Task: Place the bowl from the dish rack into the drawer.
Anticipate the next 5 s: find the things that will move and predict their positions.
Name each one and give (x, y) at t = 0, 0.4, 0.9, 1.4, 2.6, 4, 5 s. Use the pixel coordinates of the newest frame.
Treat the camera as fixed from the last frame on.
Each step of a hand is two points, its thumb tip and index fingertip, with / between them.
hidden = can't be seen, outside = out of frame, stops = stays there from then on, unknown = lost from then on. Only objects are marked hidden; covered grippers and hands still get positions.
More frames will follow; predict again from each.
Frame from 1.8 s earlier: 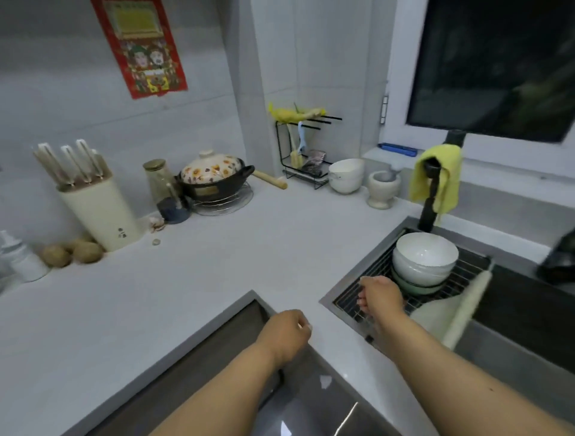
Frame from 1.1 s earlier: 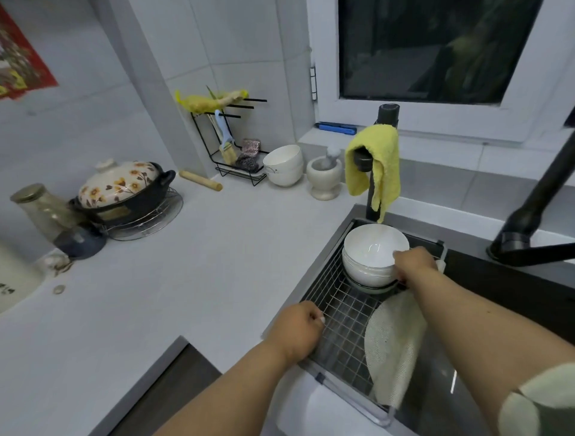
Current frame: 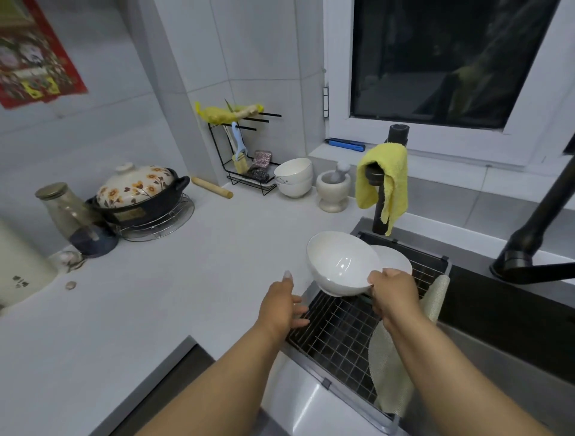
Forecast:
white ceramic bowl: (342, 263) (258, 300) outside hidden hidden hidden hidden
left hand: (288, 271)/(295, 283) (234, 292)/(247, 298) outside unknown
right hand: (375, 280)/(370, 281) (292, 299)/(289, 295) (87, 417)/(85, 424) outside unknown

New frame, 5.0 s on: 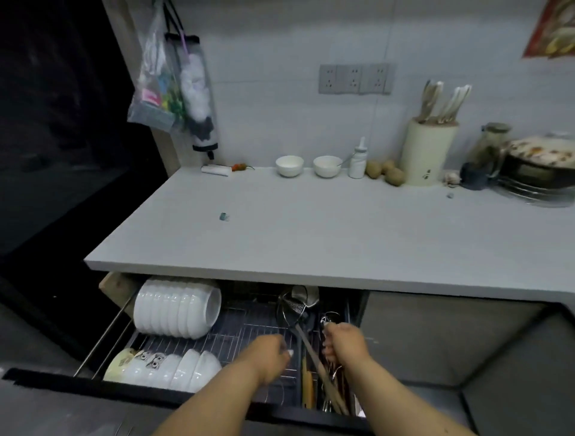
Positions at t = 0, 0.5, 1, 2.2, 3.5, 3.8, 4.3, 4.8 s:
white ceramic bowl: hidden hidden outside outside (509, 269) (402, 294) (283, 345) (246, 365)
left hand: (292, 349)/(286, 347) (444, 300)/(438, 310) outside outside (456, 254)/(471, 267) (336, 282)/(345, 291) (217, 354)/(205, 338) (217, 361)/(203, 339)
right hand: (326, 327)/(325, 336) (485, 303)/(484, 307) outside outside (529, 274)/(506, 275) (420, 294)/(408, 294) (290, 334)/(294, 338) (236, 358)/(260, 352)

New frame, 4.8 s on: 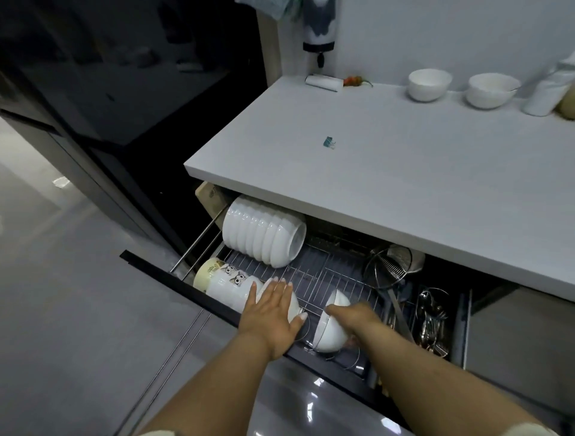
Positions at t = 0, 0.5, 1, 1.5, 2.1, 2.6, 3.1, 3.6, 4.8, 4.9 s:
white ceramic bowl: (332, 322) (313, 332) (313, 330) (326, 327) stops
left hand: (302, 309)/(289, 278) (305, 312)/(289, 274) (306, 313)/(289, 279) (336, 316)/(320, 299) outside outside unknown
right hand: (321, 309)/(345, 308) (298, 315)/(330, 312) (309, 309)/(329, 311) (355, 299)/(364, 312) outside outside unknown

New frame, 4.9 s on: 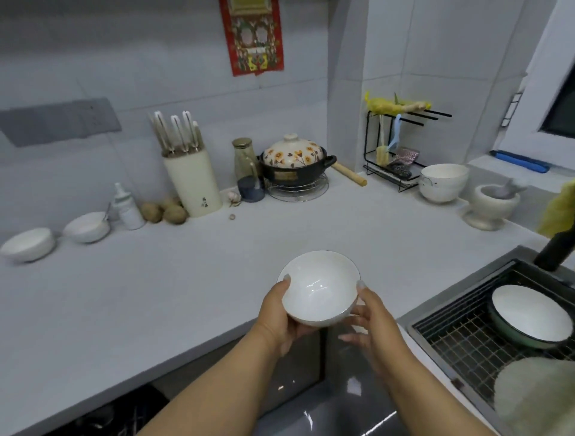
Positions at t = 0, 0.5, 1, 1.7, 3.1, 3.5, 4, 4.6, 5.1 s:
white ceramic bowl: (320, 288) (131, 397) outside outside outside stops
left hand: (290, 277)/(306, 280) (88, 390)/(127, 387) outside outside outside outside (202, 375)/(205, 367) (390, 312)/(390, 310) (449, 324)/(435, 297)
right hand: (356, 283)/(345, 286) (161, 380)/(160, 379) outside outside outside outside (227, 350)/(223, 358) (478, 324)/(472, 326) (532, 329)/(526, 344)

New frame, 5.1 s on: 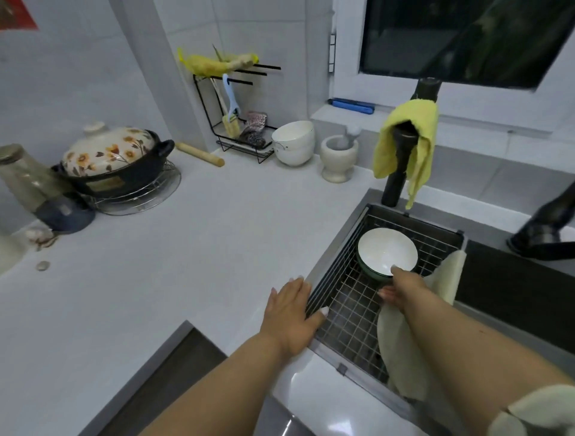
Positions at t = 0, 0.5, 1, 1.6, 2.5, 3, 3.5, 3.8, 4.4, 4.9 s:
green bowl with dark rim and white interior: (387, 253) (397, 261) (281, 274) outside hidden hidden hidden hidden hidden hidden
left hand: (324, 305)/(309, 277) (315, 291)/(309, 281) (235, 266)/(248, 264) outside unknown
right hand: (392, 267)/(392, 280) (407, 291)/(415, 280) (310, 301)/(310, 285) outside outside outside outside outside outside unknown

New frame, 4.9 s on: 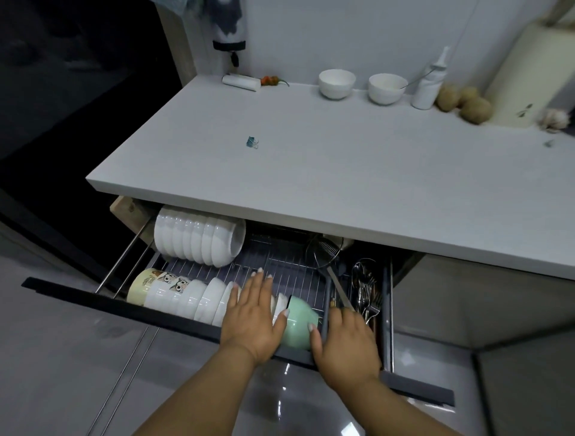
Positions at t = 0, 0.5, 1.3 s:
pull-out drawer with wire rack: (252, 289) (253, 266) (260, 246)
left hand: (285, 307)/(268, 273) (290, 270)/(273, 241) (295, 250)/(289, 211)
right hand: (313, 328)/(330, 331) (325, 273)/(342, 270) (319, 241)/(336, 211)

